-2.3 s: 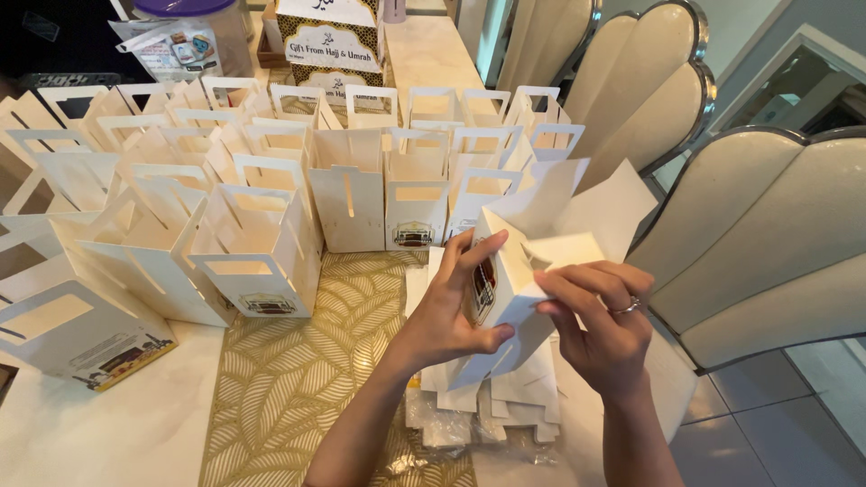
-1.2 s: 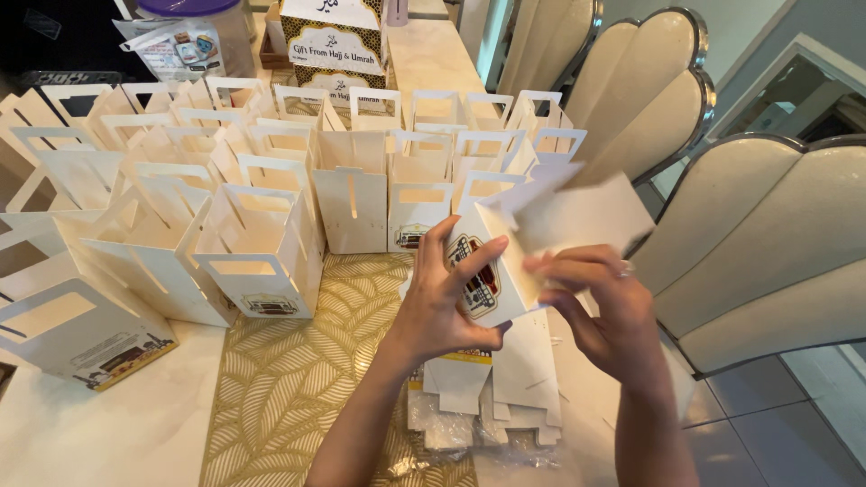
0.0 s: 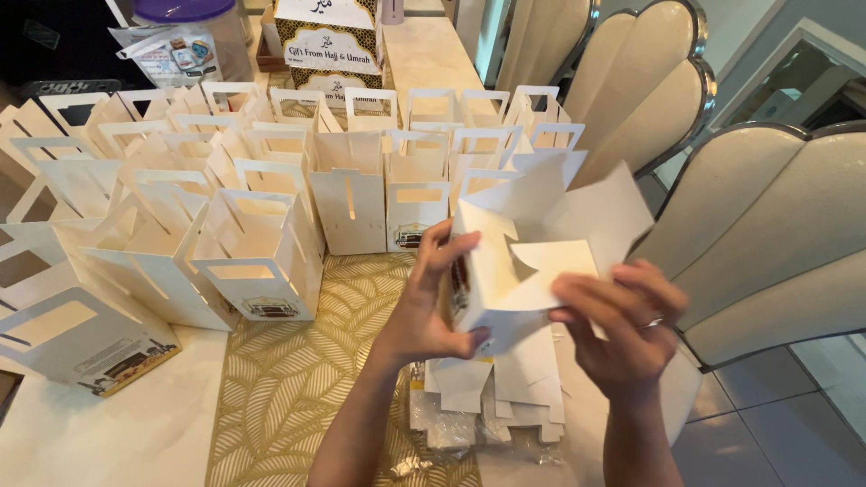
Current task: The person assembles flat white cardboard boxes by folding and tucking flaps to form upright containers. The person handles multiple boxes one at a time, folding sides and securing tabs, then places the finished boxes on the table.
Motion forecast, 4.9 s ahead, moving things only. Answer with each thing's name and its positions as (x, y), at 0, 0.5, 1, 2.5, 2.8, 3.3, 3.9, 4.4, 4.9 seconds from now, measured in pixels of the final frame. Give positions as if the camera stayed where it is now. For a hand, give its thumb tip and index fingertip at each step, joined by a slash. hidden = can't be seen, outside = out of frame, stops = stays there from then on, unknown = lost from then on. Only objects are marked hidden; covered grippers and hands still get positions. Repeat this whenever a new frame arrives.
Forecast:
white cardboard gift box with handles: (525, 264) (520, 257) (511, 263) (518, 266) (534, 277) (534, 278) (499, 302) (488, 315) (476, 326)
left hand: (489, 341)/(474, 236) (478, 353)/(471, 249) (475, 358)/(490, 270) (491, 353)/(522, 303) (498, 367)/(510, 277) (472, 276)/(464, 218) (457, 272)/(473, 227) (421, 259)/(461, 233) (413, 273)/(459, 255)
right hand: (548, 307)/(563, 291) (556, 308)/(563, 310) (572, 298)/(562, 278) (572, 282)/(584, 273) (677, 273)/(667, 261) (604, 289)/(631, 206) (557, 299)/(566, 265) (527, 312)/(541, 294) (510, 329)/(510, 330)

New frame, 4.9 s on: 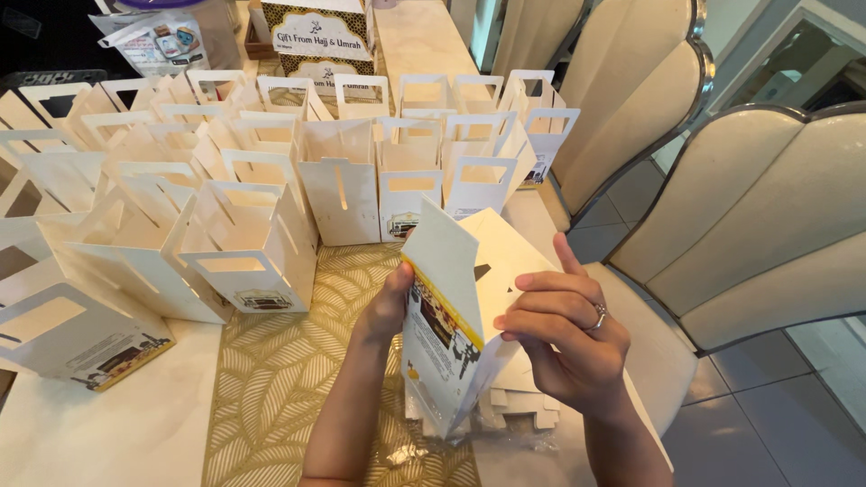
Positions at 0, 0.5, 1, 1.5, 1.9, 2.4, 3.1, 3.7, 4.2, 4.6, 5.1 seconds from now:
white cardboard gift box with handles: (467, 318) (475, 324) (477, 328) (498, 283) (496, 279) (489, 278) (492, 275) (499, 263) stops
left hand: (404, 265)/(451, 246) (396, 274)/(449, 243) (389, 315)/(437, 243) (468, 373)/(472, 285) (477, 375)/(491, 299) (481, 367)/(491, 293) (479, 364)/(477, 285) (480, 322)/(442, 223) (495, 313)/(457, 217) (501, 323)/(463, 223) (498, 317)/(450, 219)
right hand: (499, 321)/(499, 321) (532, 310)/(535, 322) (551, 317)/(561, 314) (544, 312)/(546, 270) (552, 297)/(557, 282) (541, 311)/(531, 292) (521, 290)/(549, 253) (598, 334)/(581, 283) (533, 293)/(522, 285) (509, 308)/(513, 302) (508, 289)/(516, 292)

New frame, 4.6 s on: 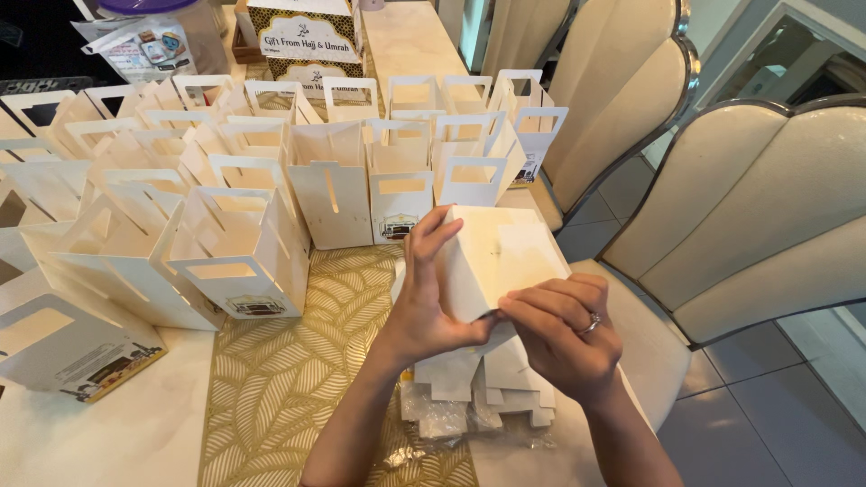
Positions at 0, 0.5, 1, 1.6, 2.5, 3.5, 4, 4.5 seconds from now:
left hand: (496, 322)/(456, 223) (493, 317)/(442, 219) (488, 313)/(436, 217) (473, 318)/(437, 223) (474, 348)/(499, 264) (478, 366)/(501, 277) (479, 361)/(500, 271) (484, 358)/(497, 268)
right hand: (504, 307)/(508, 302) (503, 288)/(510, 291) (517, 284)/(530, 291) (540, 297)/(566, 296) (533, 262)/(533, 251) (520, 273)/(519, 263) (519, 272)/(524, 261) (509, 263)/(518, 258)

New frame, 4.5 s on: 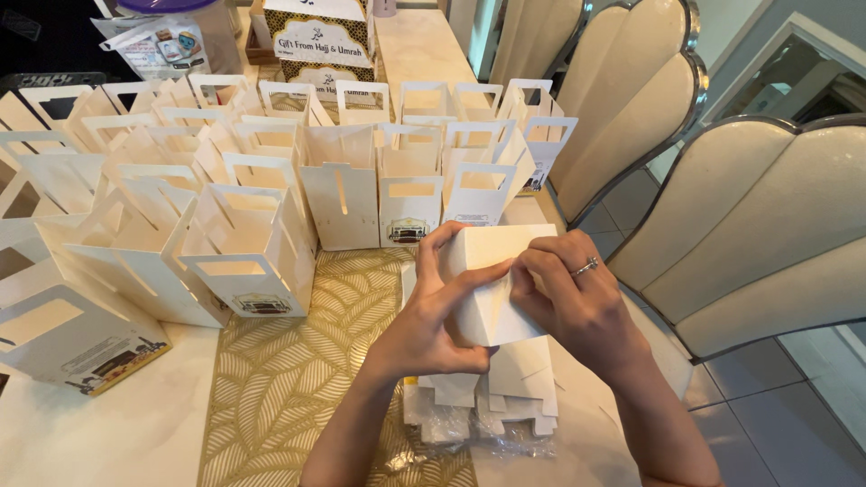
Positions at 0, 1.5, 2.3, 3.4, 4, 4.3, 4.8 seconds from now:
white cardboard gift box with handles: (492, 284) (458, 255) (467, 238) (464, 239) (465, 236) (466, 234) (478, 243)
left hand: (490, 361)/(506, 272) (451, 338)/(417, 234) (474, 341)/(448, 275) (479, 337)/(467, 295) (477, 346)/(470, 293) (480, 342)/(473, 293) (477, 344)/(464, 291)
right hand: (518, 267)/(527, 262) (552, 241)/(539, 225) (541, 281)/(554, 249) (523, 273)/(541, 259) (510, 283)/(533, 252) (498, 297)/(533, 255) (525, 290)/(558, 271)

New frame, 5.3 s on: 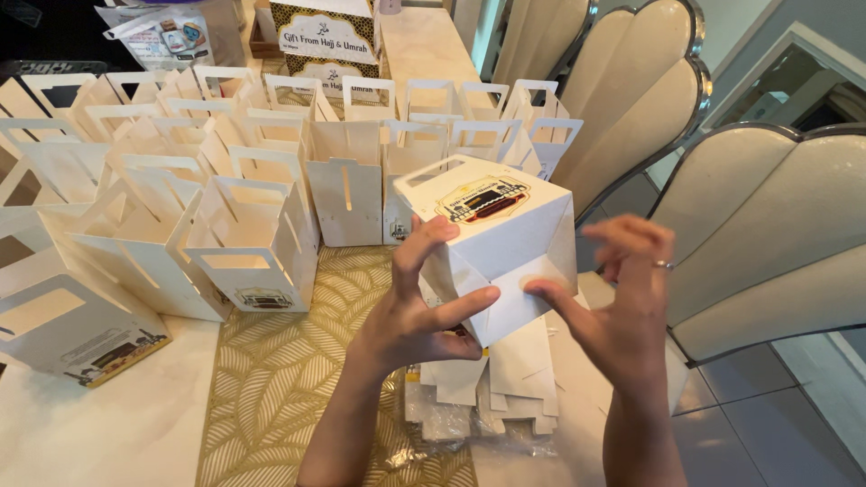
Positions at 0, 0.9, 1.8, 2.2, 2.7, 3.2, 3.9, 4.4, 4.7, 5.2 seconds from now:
white cardboard gift box with handles: (492, 243) (459, 240) (470, 288) (454, 298) (397, 322) (331, 255) (341, 235) stops
flat white cardboard box blank: (492, 361) (492, 361) (492, 361) (492, 361) (492, 361) (492, 361) (475, 341) (504, 322) (541, 286) (565, 283)
left hand: (481, 336)/(490, 297) (378, 229)/(408, 217) (393, 273)/(432, 255) (386, 272)/(402, 262) (309, 310)/(362, 281) (296, 309)/(348, 289) (415, 315)/(416, 307) (433, 284)/(428, 266) (439, 276)/(439, 247) (451, 284)/(462, 277)
right hand: (536, 285)/(595, 235) (598, 300)/(592, 280) (446, 276)/(430, 254) (431, 288)/(416, 258) (362, 297)/(350, 280) (388, 292)/(390, 272) (458, 310)/(461, 283) (534, 298)/(554, 281) (586, 261)/(594, 248) (590, 267)/(623, 243)

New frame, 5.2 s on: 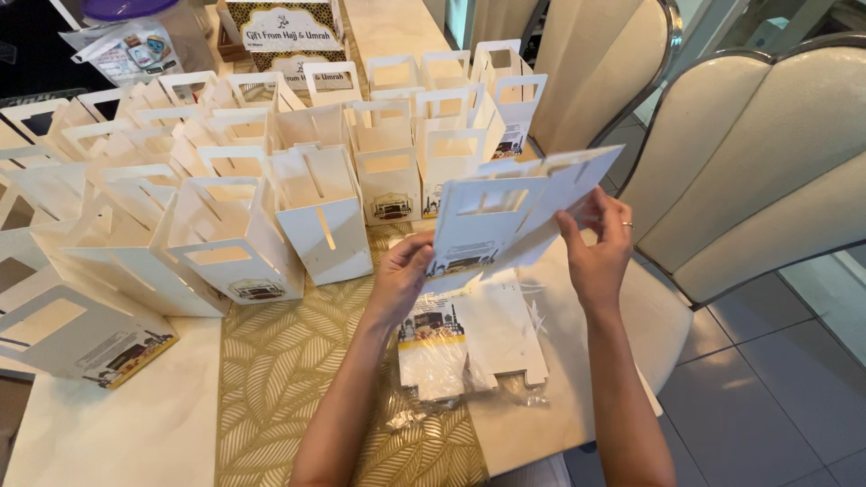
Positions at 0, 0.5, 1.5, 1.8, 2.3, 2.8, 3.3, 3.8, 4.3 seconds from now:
flat white cardboard box blank: (514, 227) (464, 204) (472, 193) (457, 192) (426, 176) (408, 123) (402, 176) (383, 166) (449, 193)
left hand: (430, 251)/(440, 243) (399, 222)/(415, 217) (435, 201)/(439, 218) (424, 201)/(437, 219) (426, 217)/(415, 183) (439, 219)/(406, 162) (370, 216)/(424, 199) (385, 218)/(411, 191) (388, 254)/(433, 230)
right hand: (560, 216)/(590, 188) (542, 211)/(555, 196) (514, 185)/(506, 185) (513, 180)/(486, 191) (463, 250)/(461, 237) (486, 200)/(493, 207) (481, 239)/(470, 216) (498, 200)/(467, 208) (490, 221)/(491, 179)

